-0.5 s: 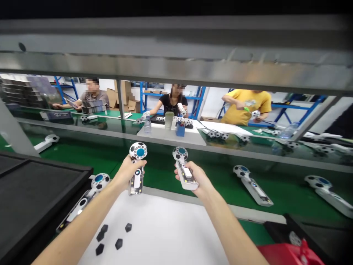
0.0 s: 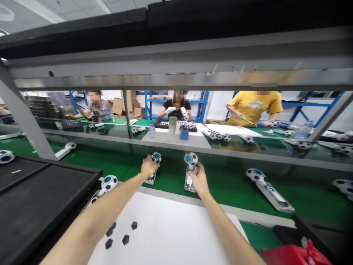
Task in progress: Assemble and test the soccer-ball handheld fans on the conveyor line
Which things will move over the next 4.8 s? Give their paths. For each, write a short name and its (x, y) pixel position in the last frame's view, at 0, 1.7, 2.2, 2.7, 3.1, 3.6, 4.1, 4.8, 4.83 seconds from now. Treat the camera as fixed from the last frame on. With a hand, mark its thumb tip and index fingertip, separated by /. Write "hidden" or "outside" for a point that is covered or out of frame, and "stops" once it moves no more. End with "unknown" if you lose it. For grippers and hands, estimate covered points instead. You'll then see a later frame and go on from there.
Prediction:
soccer-ball handheld fan: (154, 166) (191, 174) stops
soccer-ball handheld fan: (191, 171) (230, 179) stops
soccer-ball handheld fan: (65, 150) (73, 144) (82, 137) (98, 125) hidden (103, 138) (133, 147) stops
black pentagon piece: (134, 225) hidden hidden (136, 222) (141, 214) hidden hidden hidden hidden
left hand: (158, 162)/(155, 159) (87, 148)/(84, 146) unknown

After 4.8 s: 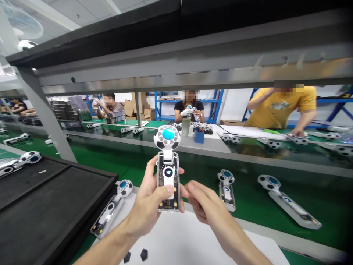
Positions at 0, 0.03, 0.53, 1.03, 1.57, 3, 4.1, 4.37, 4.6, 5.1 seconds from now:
soccer-ball handheld fan: (168, 169) (168, 169) (164, 176) (160, 182) (158, 184) (126, 178) (189, 188) (186, 189) (185, 193) (188, 201)
left hand: (175, 183)/(167, 159) (175, 183)/(167, 159) (169, 171)/(165, 169) (177, 182)/(171, 179) (172, 178)/(165, 179) (147, 165)/(142, 165) (213, 253)/(202, 208) (207, 238)/(198, 201) (208, 246)/(198, 200) (198, 231)/(195, 195)
right hand: (185, 180)/(188, 199) (186, 180)/(188, 199) (169, 206)/(177, 217) (166, 214)/(169, 215) (166, 214)/(170, 220) (161, 242)/(151, 237) (171, 149)/(168, 149) (178, 140)/(167, 150) (190, 131)/(166, 148) (170, 168)/(167, 147)

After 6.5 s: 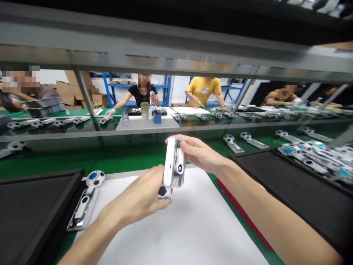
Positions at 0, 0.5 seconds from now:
soccer-ball handheld fan: (173, 168) outside
left hand: (172, 203)/(177, 184) (207, 237)/(204, 249)
right hand: (177, 143)/(166, 142) (192, 207)/(178, 205)

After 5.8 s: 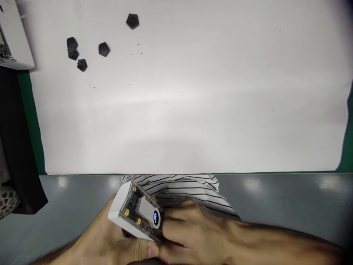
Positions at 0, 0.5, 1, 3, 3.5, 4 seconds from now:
soccer-ball handheld fan: (145, 217) (142, 214) (115, 251) hidden hidden hidden
left hand: (157, 250)/(154, 224) (154, 252)/(157, 220) outside/(127, 219) unknown
right hand: (157, 242)/(167, 244) (154, 257)/(168, 232) unknown

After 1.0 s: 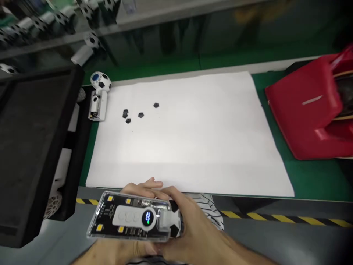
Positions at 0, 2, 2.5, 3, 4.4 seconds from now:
soccer-ball handheld fan: (145, 218) (146, 26) (142, 14) stops
soccer-ball handheld fan: (85, 50) (85, 50) (85, 50) (123, 29) hidden
left hand: (158, 253)/(153, 197) (158, 28)/(153, 32) (30, 39)/(26, 41) unknown

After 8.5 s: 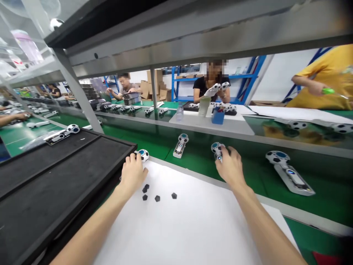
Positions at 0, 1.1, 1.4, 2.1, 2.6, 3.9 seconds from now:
soccer-ball handheld fan: (219, 155) (246, 154) stops
soccer-ball handheld fan: (135, 163) (173, 144) (171, 147) (164, 152) (161, 150) (153, 144)
black pentagon piece: (174, 196) (199, 153) (200, 153) (195, 161) (184, 161) (182, 165)
left hand: (143, 167)/(140, 156) (185, 156)/(181, 157) (173, 163)/(175, 158) (167, 165)/(173, 163) (167, 162)/(171, 160) (169, 155)/(165, 157)
right hand: (216, 160)/(215, 149) (200, 150)/(196, 150) (201, 149)/(197, 150) (195, 156)/(192, 160) (182, 160)/(181, 160) (178, 157)/(172, 148)

